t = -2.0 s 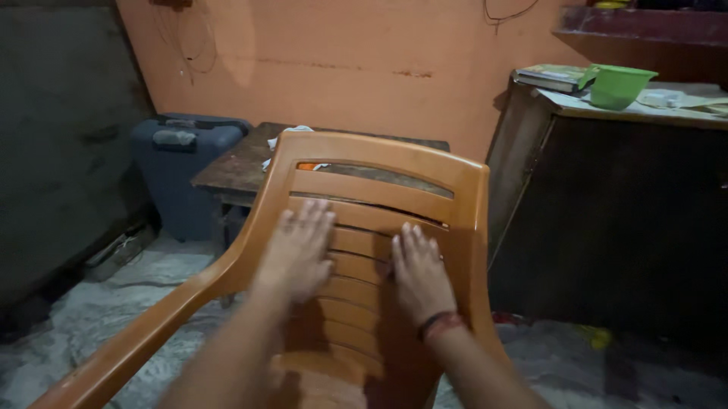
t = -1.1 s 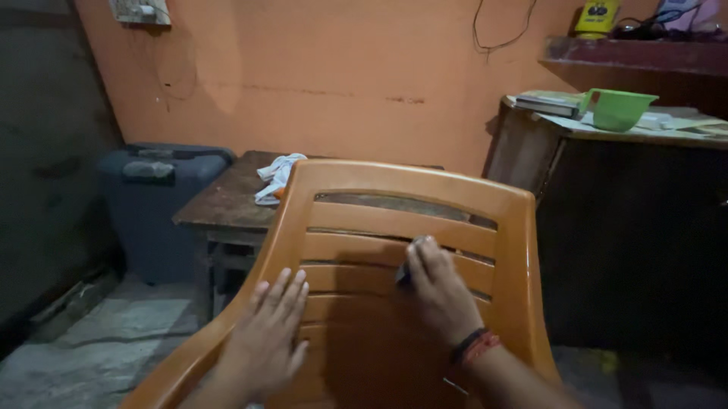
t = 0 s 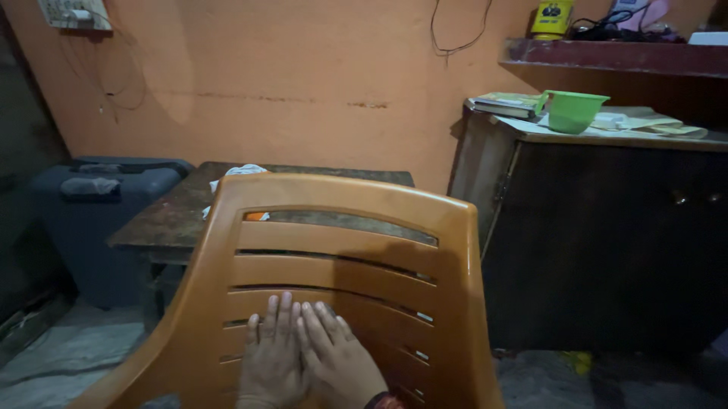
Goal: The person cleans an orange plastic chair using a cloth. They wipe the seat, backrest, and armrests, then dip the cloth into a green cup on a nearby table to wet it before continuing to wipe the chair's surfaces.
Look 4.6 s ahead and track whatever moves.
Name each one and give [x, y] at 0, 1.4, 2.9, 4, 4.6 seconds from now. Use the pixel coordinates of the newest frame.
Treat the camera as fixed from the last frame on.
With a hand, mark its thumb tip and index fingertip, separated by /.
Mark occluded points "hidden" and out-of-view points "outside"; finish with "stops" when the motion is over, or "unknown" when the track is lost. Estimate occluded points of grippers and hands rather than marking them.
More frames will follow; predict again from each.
small grey cloth: hidden [374, 267] [355, 279] [334, 201] [347, 188]
left hand: [313, 350]/[294, 304] [310, 347]/[295, 296] [316, 359]/[296, 301] [282, 352]/[274, 326] [291, 364]/[273, 327]
right hand: [321, 349]/[312, 305] [361, 292]/[360, 276] [335, 312]/[338, 270] [323, 218]/[315, 196] [343, 203]/[341, 169]

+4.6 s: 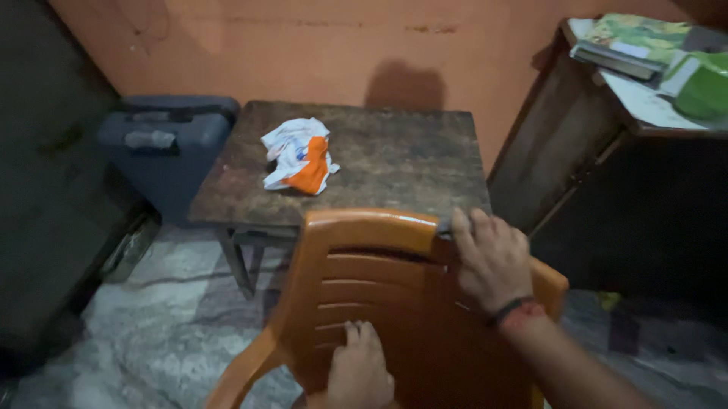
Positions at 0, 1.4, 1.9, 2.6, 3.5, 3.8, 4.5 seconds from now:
small grey cloth: [453, 229] [486, 233] [487, 242] [424, 222] [278, 237] [282, 235] hidden
left hand: [389, 373]/[368, 333] [387, 258]/[366, 199] [386, 262]/[367, 199] [327, 252]/[303, 201] [301, 291]/[272, 236] [299, 291]/[273, 240] [311, 291]/[275, 241]
right hand: [447, 243]/[448, 208] [461, 238]/[481, 221] [468, 246]/[478, 229] [400, 229]/[409, 206] [295, 258]/[285, 225] [276, 256]/[274, 226] [362, 285]/[350, 249]

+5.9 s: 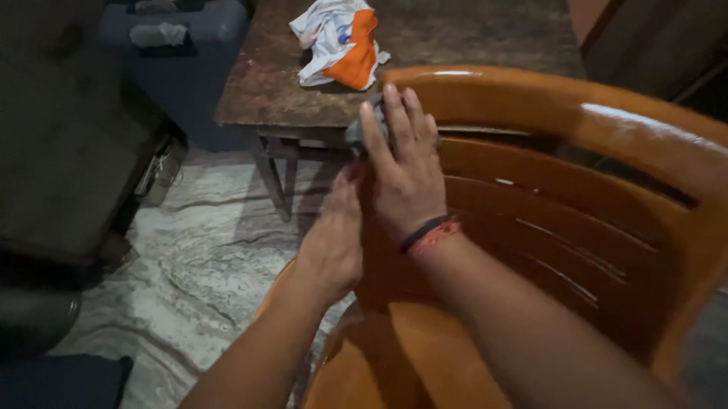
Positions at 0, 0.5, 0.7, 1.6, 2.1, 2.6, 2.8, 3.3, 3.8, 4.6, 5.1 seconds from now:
small grey cloth: [366, 127] [366, 142] [375, 122] [428, 217] [638, 227] [507, 205] [359, 238] [280, 269] [276, 264] [267, 285] [261, 299]
left hand: [355, 232]/[354, 182] [356, 266]/[327, 205] [363, 270]/[327, 206] [380, 287]/[341, 211] [382, 279]/[350, 208] [347, 258]/[336, 199] [327, 269]/[339, 222] [252, 291]/[275, 264] [254, 293]/[255, 258] [274, 311]/[263, 255] [255, 300]/[262, 259]
right hand: [380, 163]/[371, 117] [388, 168]/[370, 128] [388, 151]/[380, 108] [434, 254]/[408, 216] [676, 242]/[672, 188] [522, 222]/[515, 185] [371, 247]/[359, 209] [273, 283]/[294, 243] [270, 286]/[272, 259] [286, 275]/[281, 242] [256, 312]/[256, 286]

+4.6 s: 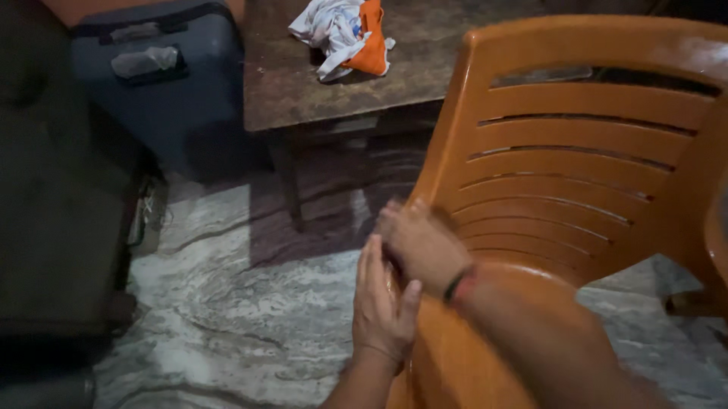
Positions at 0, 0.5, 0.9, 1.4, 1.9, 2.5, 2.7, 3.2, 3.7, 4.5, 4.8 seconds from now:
small grey cloth: [378, 267] [380, 280] [389, 270] [374, 351] outside outside outside outside outside outside outside
left hand: [417, 280]/[372, 238] [396, 273]/[372, 242] [381, 297]/[376, 266] [359, 380]/[355, 342] outside outside outside outside outside outside outside
right hand: [391, 256]/[377, 225] [381, 292]/[368, 270] [374, 300]/[371, 268] [365, 371]/[372, 325] outside outside outside outside outside outside outside

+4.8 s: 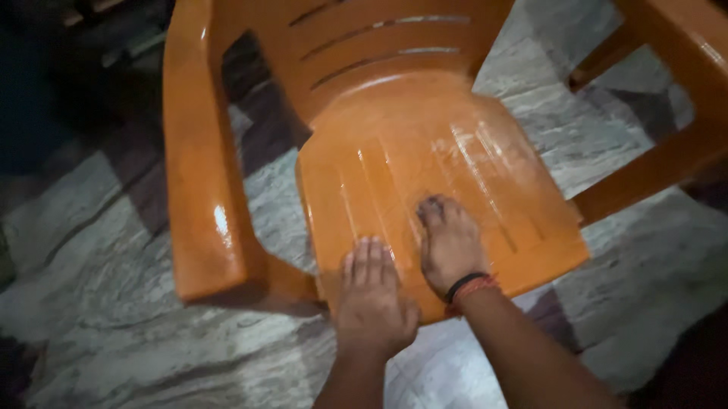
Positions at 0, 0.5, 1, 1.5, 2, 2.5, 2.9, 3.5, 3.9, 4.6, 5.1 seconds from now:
small grey cloth: [430, 209] [416, 238] [420, 230] [421, 227] [483, 253] outside hidden hidden hidden hidden hidden
left hand: [407, 298]/[382, 248] [408, 313]/[379, 259] [418, 306]/[389, 248] [419, 296]/[399, 236] [411, 271]/[390, 248] unknown
right hand: [426, 231]/[422, 206] [419, 248]/[420, 232] [419, 241]/[422, 225] [429, 235]/[419, 219] [481, 259]/[479, 236] unknown

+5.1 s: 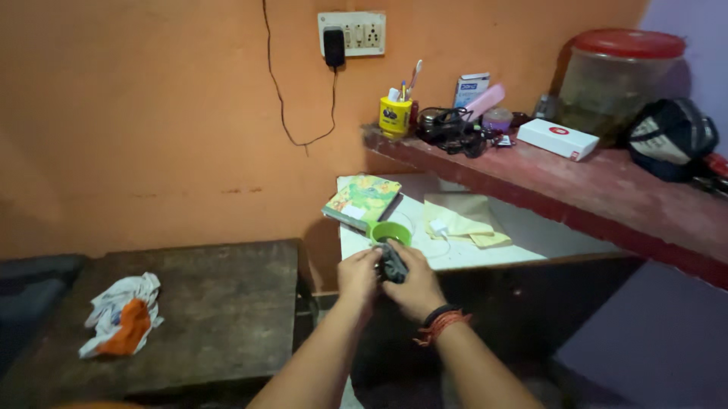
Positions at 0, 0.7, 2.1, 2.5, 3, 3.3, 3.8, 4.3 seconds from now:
small grey cloth: [389, 262] [388, 232] [388, 239] [385, 219] [387, 228] [386, 226] [377, 223] [381, 217]
left hand: [381, 252]/[383, 251] [375, 217]/[375, 219] [379, 218]/[382, 223] [381, 210]/[383, 211] [380, 226]/[380, 217] [382, 223]/[380, 222] [367, 216]/[375, 222] [369, 212]/[378, 226]
right hand: [388, 284]/[391, 243] [396, 222]/[391, 218] [387, 216]/[385, 222] [388, 213]/[379, 221] [383, 208]/[380, 220] [384, 220]/[380, 225] [375, 209]/[379, 225] [372, 213]/[374, 222]

